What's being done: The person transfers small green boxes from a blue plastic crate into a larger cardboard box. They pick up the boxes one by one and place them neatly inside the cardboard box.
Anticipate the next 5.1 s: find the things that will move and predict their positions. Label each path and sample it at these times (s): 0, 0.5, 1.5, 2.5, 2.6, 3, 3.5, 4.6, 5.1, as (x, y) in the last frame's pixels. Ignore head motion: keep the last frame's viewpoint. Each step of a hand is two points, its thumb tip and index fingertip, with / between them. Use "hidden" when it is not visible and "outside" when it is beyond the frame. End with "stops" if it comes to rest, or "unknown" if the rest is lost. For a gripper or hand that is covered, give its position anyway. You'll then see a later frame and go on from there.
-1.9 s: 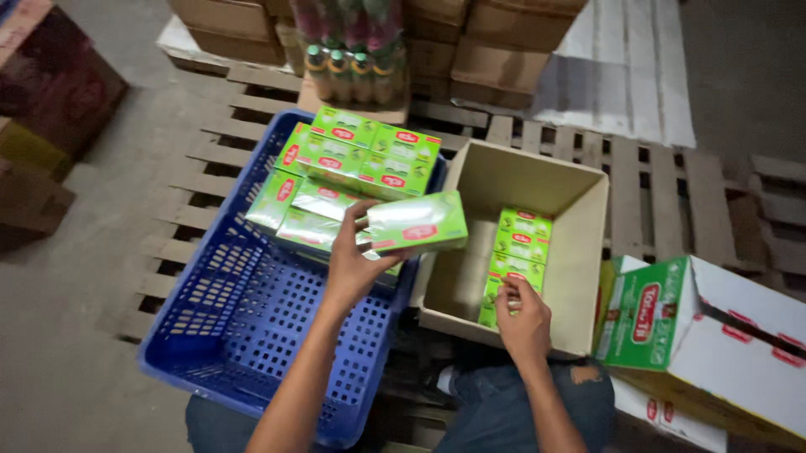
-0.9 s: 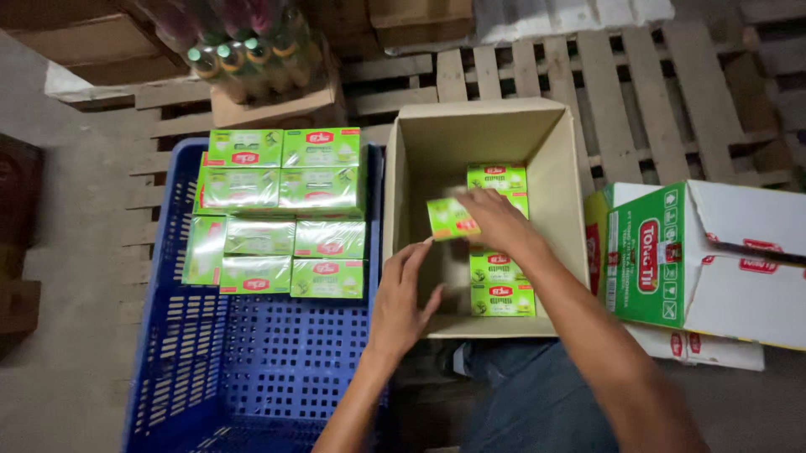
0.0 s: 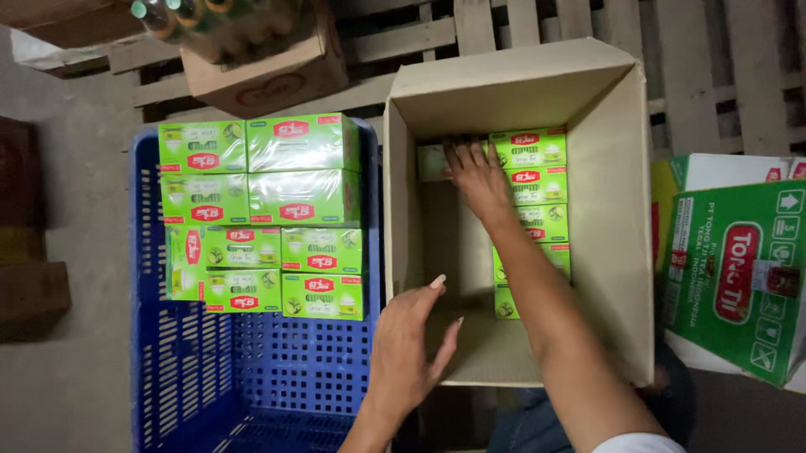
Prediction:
small green tea box: (297, 198) (297, 198) (297, 198) (295, 215) (296, 214) (291, 223) (268, 296) (456, 212) (450, 194)
left hand: (455, 324)/(441, 283) (454, 322)/(442, 284) (379, 336)/(371, 311) (301, 252)/(252, 200) (289, 246)/(248, 191) (267, 239)/(252, 197) (297, 305)/(227, 240) (419, 298)/(383, 242) (429, 293)/(401, 238)
right hand: (447, 172)/(447, 142) (458, 186)/(455, 176) (463, 290)/(463, 259) (463, 295)/(466, 266) (463, 294)/(465, 265) (461, 294)/(465, 264) (464, 278)/(455, 248) (468, 228)/(451, 177) (463, 209)/(452, 174)

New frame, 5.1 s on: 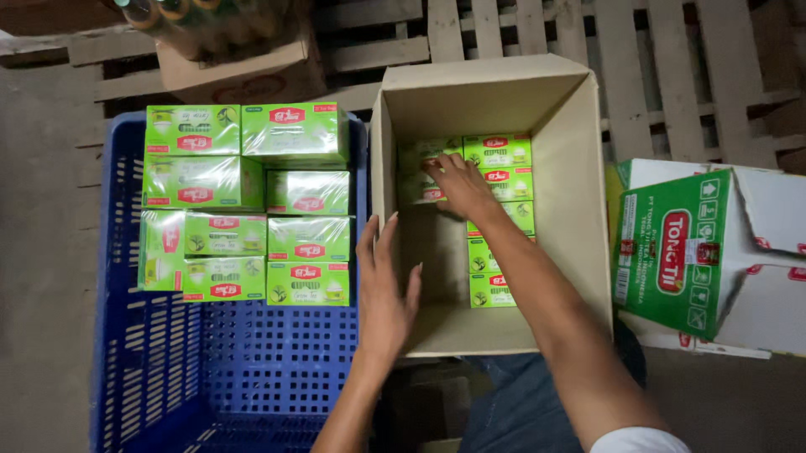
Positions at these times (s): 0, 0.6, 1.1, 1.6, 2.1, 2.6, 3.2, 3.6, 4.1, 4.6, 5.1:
small green tea box: (194, 182) (194, 182) (194, 182) (194, 182) (194, 182) (194, 182) (213, 185) (198, 198) (230, 279) (450, 278) (460, 228)
left hand: (417, 269)/(394, 215) (423, 268)/(402, 214) (419, 265)/(401, 214) (403, 262)/(385, 213) (408, 284)/(365, 239) (209, 254)/(151, 239) (245, 219)/(146, 175) (205, 236)/(136, 198) (220, 319)/(161, 268) (446, 324)/(420, 235) (402, 256)/(397, 217)
right hand: (440, 205)/(430, 173) (441, 207)/(431, 174) (439, 219)/(428, 179) (435, 292)/(433, 269) (431, 289)/(433, 261) (436, 293)/(440, 262) (453, 272)/(457, 246) (448, 277)/(453, 249) (452, 276)/(446, 261) (470, 324)/(459, 246) (469, 249)/(466, 204)

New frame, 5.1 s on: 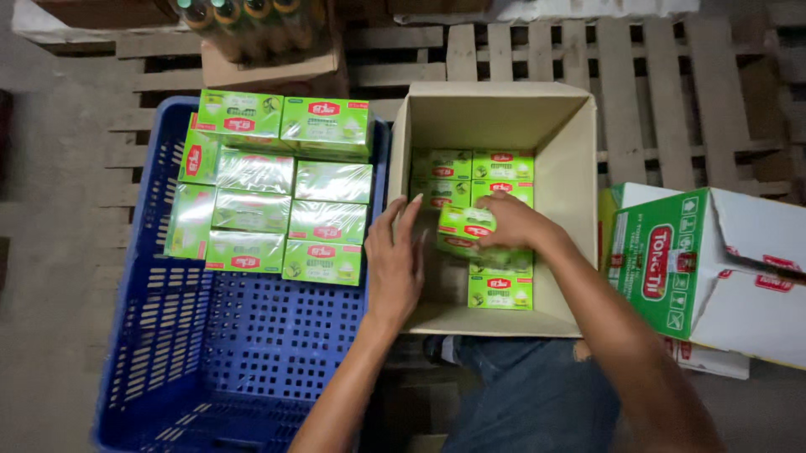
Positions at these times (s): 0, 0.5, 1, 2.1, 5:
small green tea box: (470, 229) (443, 219) (439, 223) stops
small green tea box: (241, 113) (241, 113) (241, 113) (241, 113) (184, 114)
left hand: (419, 238)/(420, 199) (427, 237)/(422, 206) (429, 236)/(419, 204) (428, 235)/(421, 208) (194, 162)/(141, 101)
right hand: (476, 248)/(477, 208) (441, 239)/(441, 203) (446, 237)/(441, 218) (439, 235)/(445, 225) (469, 312)/(466, 281)

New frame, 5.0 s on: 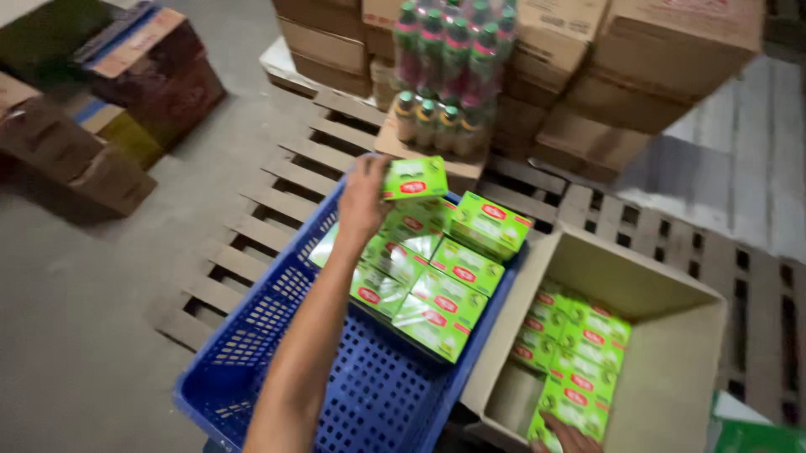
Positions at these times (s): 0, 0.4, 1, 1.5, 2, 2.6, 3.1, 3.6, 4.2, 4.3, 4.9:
small green tea box: (414, 179) (514, 281) (606, 406) (526, 378) (520, 372) (516, 373) (518, 372) (527, 376) stops
small green tea box: (491, 223) (491, 223) (491, 223) (491, 223) (491, 223) (491, 223) (491, 223) (491, 223) (499, 223) (499, 224) (539, 249)
left hand: (392, 209)/(391, 159) (482, 301)/(469, 241) (558, 409)/(598, 357) (514, 366)/(550, 317) (516, 367)/(557, 321) (514, 371)/(557, 321) (515, 370)/(556, 317) (523, 324)/(522, 278) (471, 239)/(485, 194) (470, 240)/(483, 195) (509, 273)/(516, 215)
right hand: (536, 445)/(544, 411) (574, 422)/(583, 405) (587, 430)/(603, 374) (524, 399)/(520, 355) (522, 392)/(521, 351) (522, 390)/(519, 382) (526, 381)/(517, 372) (534, 420)/(527, 384) (551, 402)/(558, 386) (554, 404)/(561, 387) (629, 364)/(634, 343)

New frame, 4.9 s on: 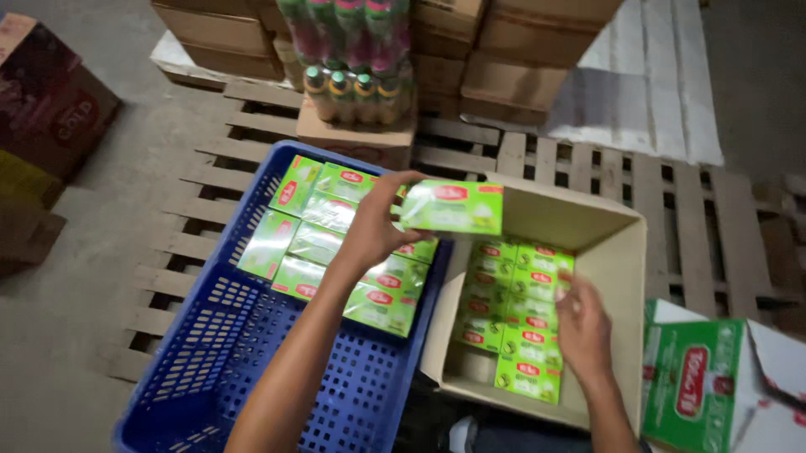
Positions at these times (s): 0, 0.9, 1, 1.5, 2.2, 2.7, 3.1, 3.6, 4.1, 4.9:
small green tea box: (452, 208) (508, 345) (496, 348) (475, 357) (474, 368) (479, 363) stops
small green tea box: (380, 310) (380, 310) (380, 310) (380, 310) (380, 310) (380, 310) (380, 310) (382, 310) (373, 313) (532, 343)
left hand: (429, 237)/(424, 177) (506, 286)/(498, 248) (505, 285)/(495, 247) (507, 282)/(492, 246) (501, 283)/(491, 247) (441, 322)/(443, 292) (353, 343)/(348, 287) (339, 304)/(354, 277) (350, 336)/(345, 284) (499, 373)/(507, 294)
right hand: (561, 297)/(563, 276) (519, 365)/(515, 322) (504, 368)/(499, 325) (464, 373)/(471, 337) (471, 352)/(476, 340) (495, 359)/(475, 333) (522, 356)/(525, 340) (529, 346)/(531, 335) (527, 344)/(528, 333) (535, 378)/(532, 319)

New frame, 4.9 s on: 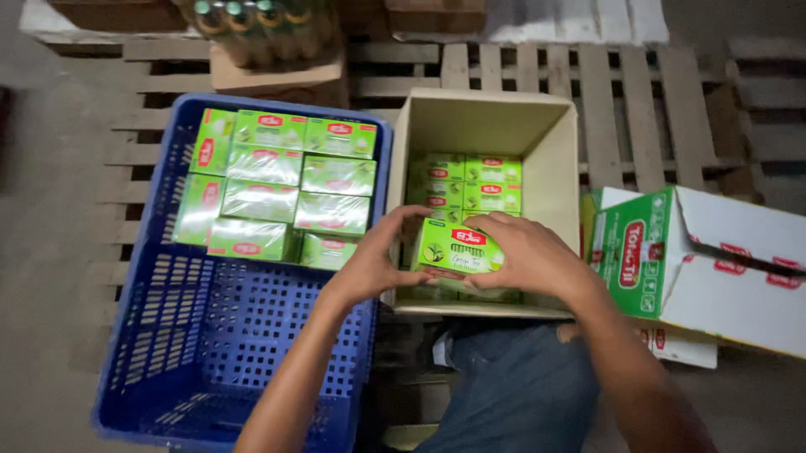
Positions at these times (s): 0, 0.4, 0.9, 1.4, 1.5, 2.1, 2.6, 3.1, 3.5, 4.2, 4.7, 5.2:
small green tea box: (460, 252) (499, 186) (503, 169) stops
small green tea box: (249, 239) (249, 239) (249, 239) (249, 239) (249, 239) (249, 239) (249, 239) (258, 242) (251, 248) (416, 252) (476, 234) (496, 197)
left hand: (434, 286)/(431, 210) (443, 289)/(455, 235) (450, 274)/(454, 239) (448, 273)/(455, 242) (448, 273)/(456, 242) (444, 271)/(453, 244) (361, 270)/(365, 248) (286, 263)/(206, 241) (285, 262)/(207, 250) (446, 313)/(368, 239) (434, 263)/(429, 238) (454, 274)/(430, 277)
right hand: (472, 285)/(466, 231) (510, 208)/(508, 165) (511, 173)/(509, 156) (500, 193)/(504, 159) (496, 190)/(505, 158) (511, 202)/(505, 158) (456, 270)/(460, 242) (445, 271)/(459, 250) (443, 270)/(458, 252) (424, 274)/(420, 217) (475, 257)/(472, 205) (504, 216)/(495, 178)

